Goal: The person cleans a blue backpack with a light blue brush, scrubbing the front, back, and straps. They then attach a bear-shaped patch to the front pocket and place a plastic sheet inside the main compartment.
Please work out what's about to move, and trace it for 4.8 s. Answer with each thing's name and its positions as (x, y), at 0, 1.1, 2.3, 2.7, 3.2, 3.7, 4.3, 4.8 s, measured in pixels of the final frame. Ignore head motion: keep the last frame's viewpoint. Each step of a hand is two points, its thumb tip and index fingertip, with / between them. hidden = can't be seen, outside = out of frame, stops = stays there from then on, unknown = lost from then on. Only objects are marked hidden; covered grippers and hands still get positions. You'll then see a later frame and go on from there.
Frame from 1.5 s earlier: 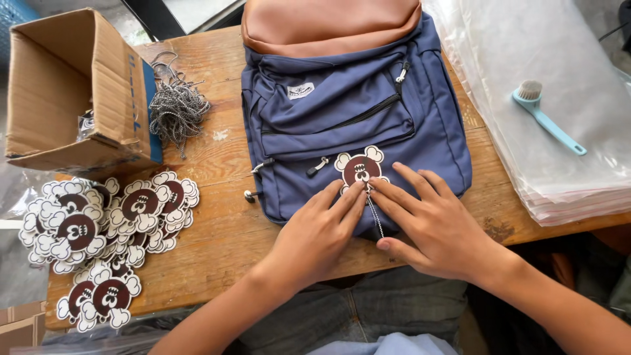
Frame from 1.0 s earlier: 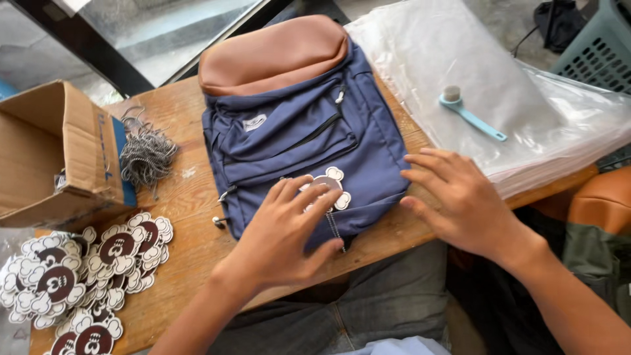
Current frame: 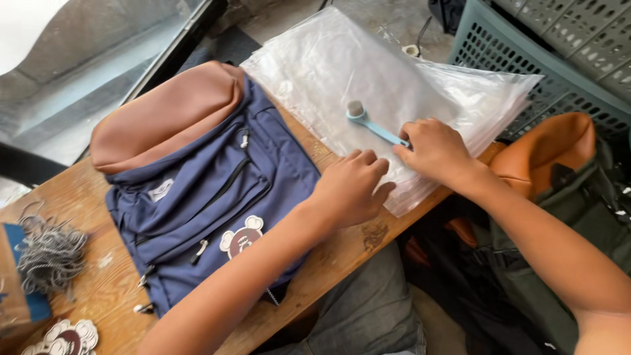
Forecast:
blue backpack with brown base: (207, 187) (207, 187) (207, 187) (207, 187) (207, 187) (209, 205) (257, 239) (256, 236)
clear plastic bag: (365, 94) (329, 47) (162, 141) (150, 143) (163, 132) (147, 104) (162, 113) (161, 120)
light blue brush: (377, 127) (389, 138) hidden (289, 180) stops
brown and white bear-shaped patch: (244, 242) (244, 242) (244, 242) (244, 242) (244, 242) (254, 261) (322, 315) (325, 301)
left hand: (395, 198)/(381, 180) (165, 57)/(182, 54) (81, 202)/(71, 209) (71, 214)/(56, 220) (24, 177)/(28, 189) outside/(2, 131) (77, 147)/(65, 158) (102, 172)/(89, 181)
right hand: (395, 147)/(401, 144) (427, 153)/(431, 149) (165, 89)/(162, 72) (175, 118)/(167, 97) (218, 157)/(264, 110) (236, 168)/(242, 140) (299, 182)/(291, 157) (281, 187)/(275, 160)

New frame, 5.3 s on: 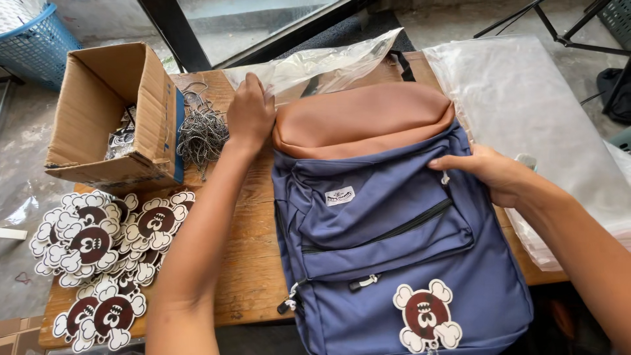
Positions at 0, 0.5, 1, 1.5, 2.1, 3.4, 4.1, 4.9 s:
blue backpack with brown base: (389, 219) (380, 210) (418, 176) (347, 187) (347, 178) (355, 192) (376, 179) (373, 186)
clear plastic bag: (323, 67) (318, 65) (254, 78) (276, 57) (256, 55) (314, 38) (292, 44) (294, 50)
brown and white bear-shaped patch: (427, 316) (420, 318) (479, 292) (434, 262) (425, 253) (448, 266) (450, 251) (459, 255)
left hand: (269, 91)/(259, 91) (272, 101)/(267, 87) (274, 105)/(259, 85) (269, 88)/(254, 69) (259, 87)/(258, 82) (247, 52)/(271, 60) (259, 72)/(262, 60) (268, 82)/(277, 74)
right hand: (430, 170)/(422, 162) (442, 161)/(435, 137) (488, 107)/(477, 73) (386, 115)/(372, 94) (382, 68)/(378, 86) (387, 88)/(369, 92) (412, 66)/(398, 75) (406, 81)/(392, 80)

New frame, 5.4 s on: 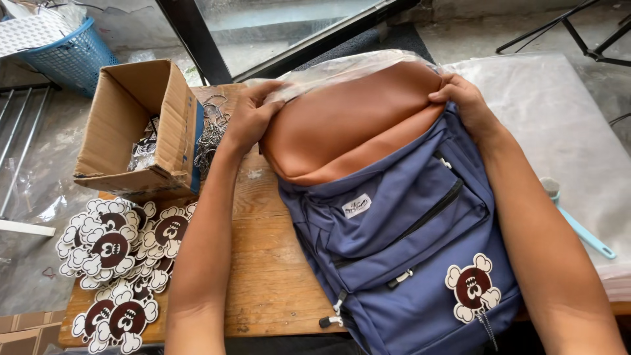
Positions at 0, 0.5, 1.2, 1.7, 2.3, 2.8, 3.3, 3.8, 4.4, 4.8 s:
clear plastic bag: (340, 68) (337, 68) (335, 67) (335, 64) (328, 75) (328, 78) (319, 82) (320, 84) (319, 86) (314, 86)
brown and white bear-shaped patch: (472, 287) (479, 294) (463, 281) (467, 282) (463, 281) (462, 279) (462, 281) (463, 280) (465, 278) (451, 306)
left hand: (280, 104)/(290, 77) (277, 101)/(277, 92) (265, 116)/(263, 93) (266, 110)/(257, 94) (286, 105)/(263, 111) (294, 132)/(274, 116) (292, 125)/(262, 128) (297, 138)/(264, 131) (294, 120)/(270, 133) (277, 143)/(281, 123)
right hand: (438, 92)/(436, 86) (446, 88)/(440, 91) (433, 93)/(430, 93) (430, 94)/(422, 71) (431, 95)/(420, 74) (434, 93)/(435, 88) (429, 92)/(422, 81) (425, 91)/(423, 84) (408, 103)/(416, 79) (284, 182)/(304, 126)

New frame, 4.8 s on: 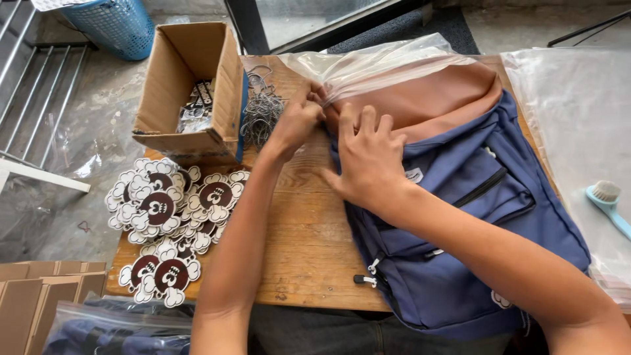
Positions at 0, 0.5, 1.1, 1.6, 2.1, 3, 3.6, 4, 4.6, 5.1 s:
blue backpack with brown base: (449, 195) (457, 196) (472, 198) (461, 192) (458, 185) (457, 177) (463, 170) (455, 168) (463, 162) (426, 156)
clear plastic bag: (375, 61) (366, 57) (345, 58) (344, 53) (344, 50) (343, 49) (328, 56) (336, 54) hidden hidden
brown and white bear-shaped patch: (501, 299) hidden hidden hidden (520, 231) (512, 216) (526, 199) hidden hidden (310, 332)
left hand: (327, 119)/(335, 98) (321, 95)/(327, 73) (351, 94)/(341, 79) (324, 97)/(318, 93) (337, 97)/(328, 87) (352, 100)/(345, 82) (358, 106)/(344, 87) (348, 126)/(344, 86) unknown
right hand: (330, 159)/(359, 103) (348, 105)/(363, 66) (378, 91)/(390, 66) (343, 109)/(365, 83) (351, 87)/(369, 74) (335, 189)/(328, 167) (368, 152)/(359, 121) (401, 216)/(438, 129) (489, 141)/(485, 99) (523, 203)/(525, 197)

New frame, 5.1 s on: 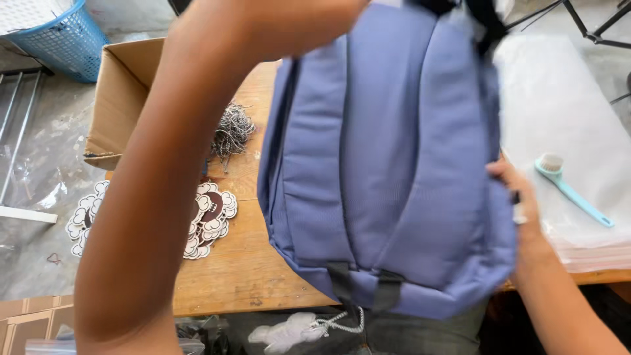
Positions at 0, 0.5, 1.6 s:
blue backpack with brown base: (385, 148) (381, 162) (377, 170)
clear plastic bag: hidden (401, 34) (394, 50)
left hand: (311, 63)/(290, 46) (326, 82)/(311, 43) (347, 97)/(310, 52)
right hand: (478, 183)/(480, 178) (429, 108)/(467, 57) (427, 106)/(461, 84)

